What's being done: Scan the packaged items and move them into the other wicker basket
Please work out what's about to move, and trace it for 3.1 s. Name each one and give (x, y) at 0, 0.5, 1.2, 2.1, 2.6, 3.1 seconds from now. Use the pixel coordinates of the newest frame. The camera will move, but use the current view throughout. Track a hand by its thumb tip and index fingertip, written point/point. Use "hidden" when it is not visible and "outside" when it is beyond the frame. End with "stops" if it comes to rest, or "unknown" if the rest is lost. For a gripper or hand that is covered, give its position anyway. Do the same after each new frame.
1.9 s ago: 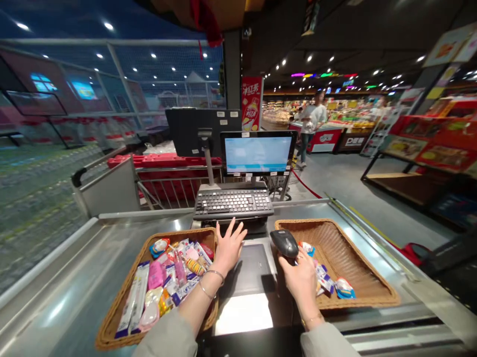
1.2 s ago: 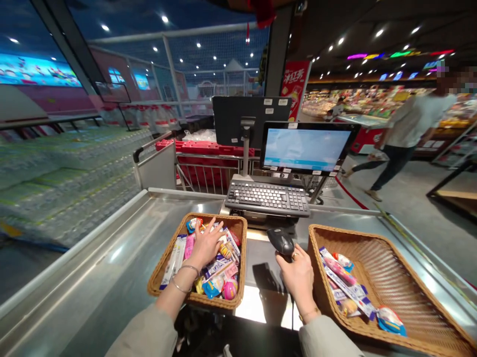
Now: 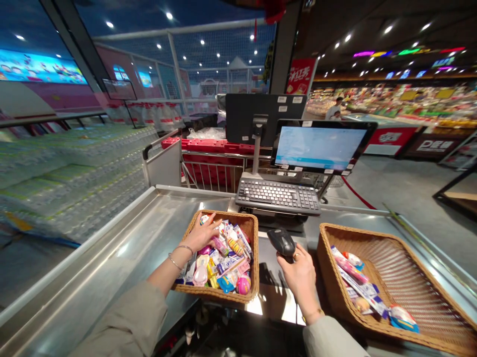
black handheld barcode scanner: (282, 243) (276, 243) (273, 245) (280, 248) (292, 248) (311, 248)
pink candy tube with green tip: (220, 243) (225, 236) (237, 230) (260, 227) (274, 226) (288, 226)
left hand: (217, 243)/(216, 239) (221, 235)/(220, 233) (234, 234)/(232, 231) (254, 229)/(253, 226) (267, 227)/(266, 224) (280, 228)/(279, 224)
right hand: (281, 255)/(283, 253) (278, 256)/(277, 248) (277, 261)/(272, 249) (287, 265)/(281, 254) (298, 265)/(292, 252) (315, 266)/(312, 250)

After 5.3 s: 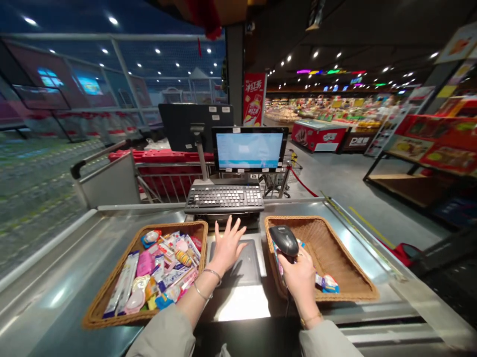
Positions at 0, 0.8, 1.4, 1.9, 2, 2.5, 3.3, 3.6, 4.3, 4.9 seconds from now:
black handheld barcode scanner: (284, 241) (231, 245) (223, 248) (225, 248) (226, 248) (229, 247) (224, 251) (227, 250) (232, 249) (234, 249)
yellow striped lollipop: (183, 258) (183, 258) (180, 263) (180, 262) (180, 262) (183, 259) (202, 238) (209, 234) (218, 230) (221, 228)
left hand: (244, 243)/(247, 229) (179, 257)/(184, 248) (182, 266)/(180, 262) (181, 268)/(178, 264) (180, 270)/(176, 266) (178, 259)/(181, 254) (196, 235)/(198, 233) (203, 232)/(204, 231) (213, 226)/(213, 227) (214, 223)/(216, 225)
right hand: (280, 251)/(284, 246) (229, 257)/(233, 252) (221, 261)/(224, 257) (223, 261)/(226, 255) (224, 260)/(228, 255) (228, 260)/(230, 254) (231, 266)/(225, 258) (236, 266)/(229, 253) (241, 265)/(234, 252) (244, 265)/(236, 251)

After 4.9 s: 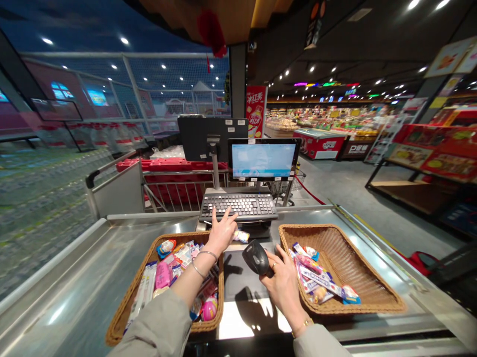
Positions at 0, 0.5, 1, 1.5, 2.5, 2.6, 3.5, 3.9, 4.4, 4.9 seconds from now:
black handheld barcode scanner: (256, 258) (257, 259) (258, 256) (261, 254) (261, 253) (262, 253) (265, 253) (274, 250) (296, 251) (325, 255)
yellow striped lollipop: (241, 236) (239, 235) (238, 226) (242, 228) (247, 228) (247, 229) (249, 228) (256, 229) (273, 235) (289, 243)
left hand: (233, 231)/(235, 233) (232, 233)/(235, 232) (235, 232)/(234, 230) (238, 232)/(239, 231) (243, 234)/(244, 233) (244, 233)/(244, 232) (244, 232)/(246, 229) (252, 233)/(254, 228) (269, 236)/(273, 232) (286, 242)/(291, 239)
right hand: (268, 274)/(259, 260) (269, 274)/(259, 262) (268, 273)/(261, 261) (271, 272)/(263, 257) (271, 271)/(265, 259) (271, 270)/(265, 258) (274, 270)/(269, 256) (283, 268)/(279, 253) (297, 263)/(301, 252) (322, 265)/(329, 257)

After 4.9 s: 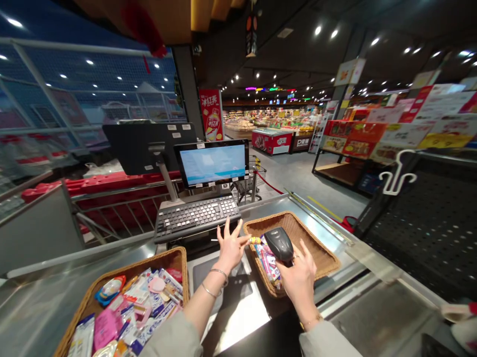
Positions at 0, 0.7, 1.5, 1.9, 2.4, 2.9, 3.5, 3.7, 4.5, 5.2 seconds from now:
black handheld barcode scanner: (279, 245) (311, 248) (297, 243) (269, 245) (241, 247) (213, 264) (201, 273) (199, 274) (201, 269) (202, 262)
yellow striped lollipop: (254, 240) (268, 249) (277, 272) stops
white and blue cheese stick packet: hidden hidden hidden hidden hidden (142, 302) (142, 302) (137, 305) (142, 301) (146, 288)
left hand: (248, 241)/(252, 237) (268, 252)/(275, 253) (261, 244)/(264, 231) (236, 250)/(237, 235) (206, 267)/(205, 250) (162, 298)/(163, 279) (130, 331)/(137, 324) (128, 336)/(135, 328) (136, 313)/(131, 316) (144, 288)/(136, 282)
right hand: (277, 255)/(283, 245) (307, 258)/(312, 251) (294, 253)/(297, 249) unknown

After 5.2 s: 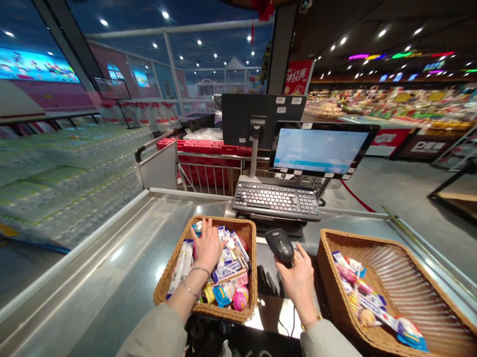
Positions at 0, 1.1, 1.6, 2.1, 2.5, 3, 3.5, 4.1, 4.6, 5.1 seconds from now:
black handheld barcode scanner: (279, 245) (287, 246) (291, 253) (295, 257) (297, 259) (300, 262) (315, 264) (362, 278) (406, 299) (440, 319)
white and blue cheese stick packet: (222, 238) (238, 229) (259, 226) (273, 226) (276, 226) (280, 226) (291, 227) (324, 237) (345, 255) (369, 272)
left hand: (225, 238)/(219, 230) (233, 241)/(231, 241) (253, 237)/(252, 238) (264, 236)/(263, 238) (267, 235)/(266, 238) (270, 235)/(270, 237) (281, 236)/(281, 236) (311, 242)/(308, 242) (330, 251)/(328, 255) (355, 268)/(350, 270)
right hand: (278, 258)/(279, 255) (290, 262)/(289, 254) (298, 270)/(294, 258) (303, 276)/(296, 262) (306, 278)/(298, 264) (310, 282)/(301, 268) (324, 285)/(317, 267) (361, 291)/(367, 280) (401, 312)/(411, 307) (430, 331)/(439, 329)

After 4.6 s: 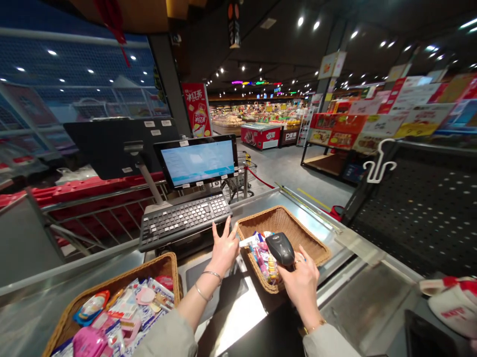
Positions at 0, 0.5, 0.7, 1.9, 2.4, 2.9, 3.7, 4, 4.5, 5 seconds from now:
black handheld barcode scanner: (280, 250) (295, 251) (298, 251) (239, 252) (218, 259) (212, 262) (215, 263) (214, 264) stops
white and blue cheese stick packet: (249, 240) (266, 243) (271, 258) stops
white and blue cheese stick packet: (137, 338) (137, 338) (137, 338) (137, 338) (137, 338) (137, 338) (137, 338) (139, 338) (140, 334) (143, 326)
left hand: (237, 244)/(238, 248) (256, 246)/(255, 250) (260, 246)/(261, 248) (198, 275)/(199, 258) (156, 297)/(158, 280) (145, 317)/(156, 299) (163, 309)/(151, 312) (161, 313)/(148, 317) (151, 317)/(144, 331) (155, 326)/(154, 325)
right hand: (279, 262)/(284, 253) (293, 263)/(298, 257) (295, 262)/(301, 256) (240, 266)/(243, 255) (219, 273)/(222, 266) (214, 276)/(216, 270) (216, 277)/(220, 269) (215, 278)/(218, 272) stops

